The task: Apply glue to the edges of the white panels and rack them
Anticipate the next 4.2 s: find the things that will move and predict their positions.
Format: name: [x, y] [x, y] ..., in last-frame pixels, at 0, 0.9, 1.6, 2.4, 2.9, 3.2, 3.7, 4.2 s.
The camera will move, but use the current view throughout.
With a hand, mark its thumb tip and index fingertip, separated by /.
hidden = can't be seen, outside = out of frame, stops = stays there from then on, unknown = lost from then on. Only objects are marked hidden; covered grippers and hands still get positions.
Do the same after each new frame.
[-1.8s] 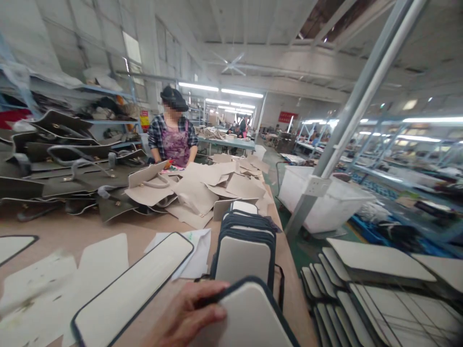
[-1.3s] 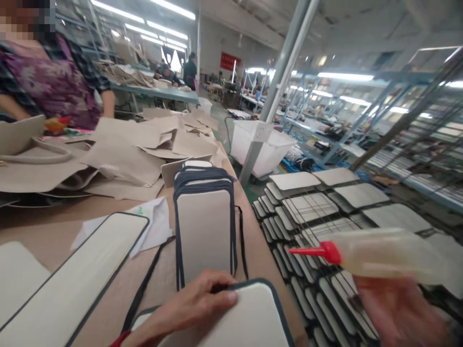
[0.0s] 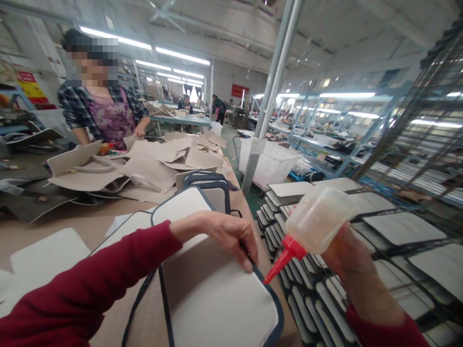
white panel with dark blue trim: [211, 275] [212, 278] [209, 278] [206, 281] [206, 285] [204, 283] [201, 280] [196, 269]
glue squeeze bottle with red nozzle: [313, 225] [296, 220] [293, 223] [291, 222] [291, 226] [291, 227] [296, 227] [312, 226]
left hand: [253, 278]/[257, 284] [247, 275]/[255, 285] [243, 273]/[251, 278] [242, 278]/[249, 282] [244, 281]/[250, 285] [243, 282]/[248, 284] [243, 280]/[245, 282] [242, 263]/[236, 268]
right hand: [338, 221]/[317, 206] [313, 212]/[297, 212] [306, 212]/[292, 209] [302, 212]/[289, 210] [304, 215]/[290, 211] [305, 215]/[289, 211] [308, 216]/[295, 213] [324, 220]/[314, 212]

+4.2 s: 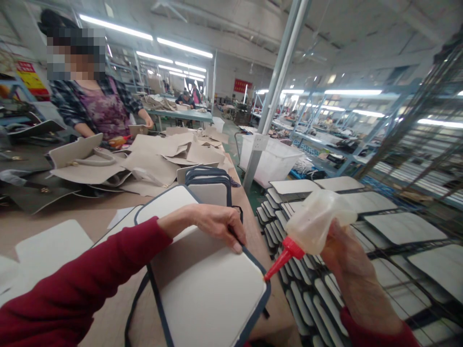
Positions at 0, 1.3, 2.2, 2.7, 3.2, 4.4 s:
white panel with dark blue trim: [199, 262] [189, 261] [181, 264] [180, 258] [181, 256] [227, 251]
glue squeeze bottle with red nozzle: [316, 224] [334, 241] [330, 250] [338, 255] [344, 260] [374, 241]
left hand: [245, 258]/[239, 263] [237, 229]/[231, 235] [231, 224]/[230, 231] [228, 220]/[225, 227] [225, 212]/[223, 218] [241, 206]/[231, 208]
right hand: [329, 217]/[318, 209] [346, 242]/[340, 234] [343, 254]/[334, 233] unknown

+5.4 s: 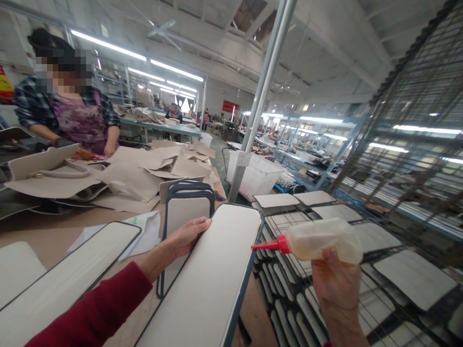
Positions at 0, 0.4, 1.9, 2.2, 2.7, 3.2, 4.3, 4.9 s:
white panel with dark blue trim: [210, 280] [207, 288] [209, 291] [214, 284] [223, 272] [225, 258] [237, 234] [247, 225]
glue squeeze bottle with red nozzle: [318, 242] [311, 250] [321, 270] [325, 273] [337, 284] [345, 294] [374, 317] [376, 321]
left hand: [218, 224]/[208, 229] [212, 230]/[213, 236] [220, 221]/[218, 225] [221, 216]/[220, 220] [227, 209]/[228, 212] [226, 203]/[231, 206] [228, 195]/[232, 195] [226, 197]/[229, 193]
right hand: [326, 243]/[328, 242] [316, 250]/[318, 244] [329, 273]/[329, 260] [329, 274]/[330, 261] [338, 288]/[337, 267] [350, 298]/[345, 287] [385, 327]/[379, 319] [379, 323]/[380, 332]

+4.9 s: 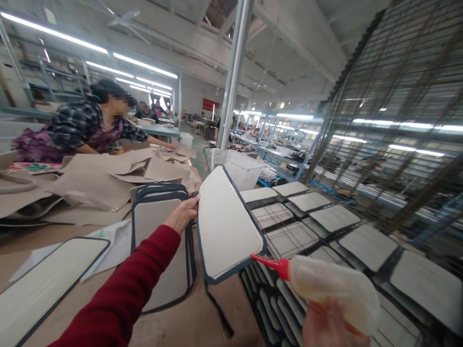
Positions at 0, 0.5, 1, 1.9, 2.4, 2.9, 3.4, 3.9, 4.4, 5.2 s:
white panel with dark blue trim: [225, 222] [233, 215] [230, 223] [237, 215] [242, 214] [249, 205] [265, 214] [241, 229] [198, 241] [165, 267]
glue squeeze bottle with red nozzle: [329, 288] [340, 273] [340, 236] [367, 264] [351, 273] [292, 274] [297, 241] [275, 264] [352, 244] [326, 233]
left hand: [202, 196]/[205, 192] [206, 189]/[210, 185] [214, 186]/[217, 183] [211, 188]/[212, 185] [214, 189]/[217, 187] [220, 199]/[218, 191] [219, 234]/[224, 229] [249, 205]/[252, 199] [221, 211]/[230, 207] [191, 227]/[205, 226]
right hand: [330, 290]/[333, 297] [360, 275]/[344, 261] [343, 238]/[348, 229] [370, 269]/[378, 259] [349, 274]/[358, 278] [314, 275]/[300, 266] [315, 244]/[304, 237] [288, 263]/[276, 253] [370, 247]/[355, 234] [338, 236]/[331, 220]

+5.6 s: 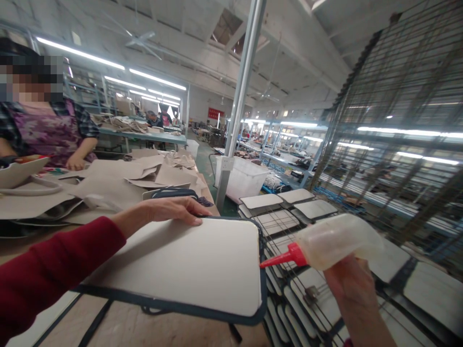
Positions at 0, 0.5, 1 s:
right hand: [346, 246]/[335, 225] [344, 251]/[335, 224] [342, 255]/[334, 224]

